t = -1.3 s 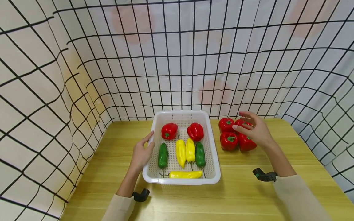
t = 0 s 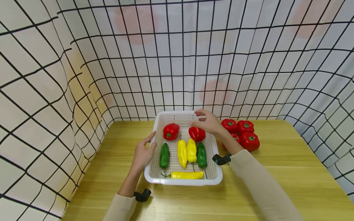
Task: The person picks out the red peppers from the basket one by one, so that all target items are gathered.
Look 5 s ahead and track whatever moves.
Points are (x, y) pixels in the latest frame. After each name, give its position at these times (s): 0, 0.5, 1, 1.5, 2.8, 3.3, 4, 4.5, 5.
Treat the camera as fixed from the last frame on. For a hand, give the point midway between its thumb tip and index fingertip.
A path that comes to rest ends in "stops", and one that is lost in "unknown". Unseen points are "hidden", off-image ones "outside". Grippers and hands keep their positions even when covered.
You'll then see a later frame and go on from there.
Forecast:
red bell pepper: (197, 134) (197, 134) (192, 138) (192, 139) (191, 129) (200, 127) (222, 128) (235, 136) (238, 147)
right hand: (195, 118) (192, 123) (190, 131) (190, 133) (192, 129) (201, 125) (223, 126) (236, 133) (239, 146)

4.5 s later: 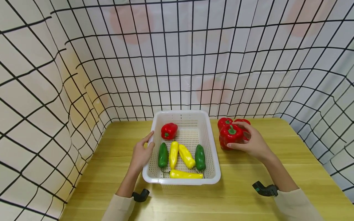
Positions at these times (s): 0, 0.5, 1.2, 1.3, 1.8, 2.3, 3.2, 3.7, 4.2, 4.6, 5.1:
red bell pepper: (231, 135) (235, 145) (232, 155) (233, 155) (232, 157) (229, 152) stops
right hand: (233, 132) (235, 145) (234, 153) (234, 153) (234, 155) (237, 145) (199, 119) (182, 115) (174, 120) (173, 125) (173, 130)

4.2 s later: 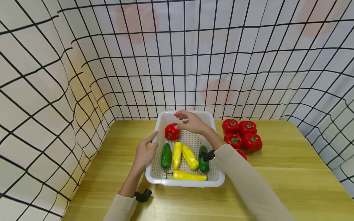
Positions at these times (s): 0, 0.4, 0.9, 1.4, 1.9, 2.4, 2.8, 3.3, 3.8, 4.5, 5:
red bell pepper: (173, 131) (173, 131) (174, 133) (176, 134) (178, 134) (182, 129) (185, 127) (194, 124) (210, 128) (243, 137) (256, 145)
right hand: (178, 121) (177, 125) (177, 130) (178, 134) (178, 134) (182, 127) (185, 125) (195, 121) (213, 123) (244, 132) (258, 141)

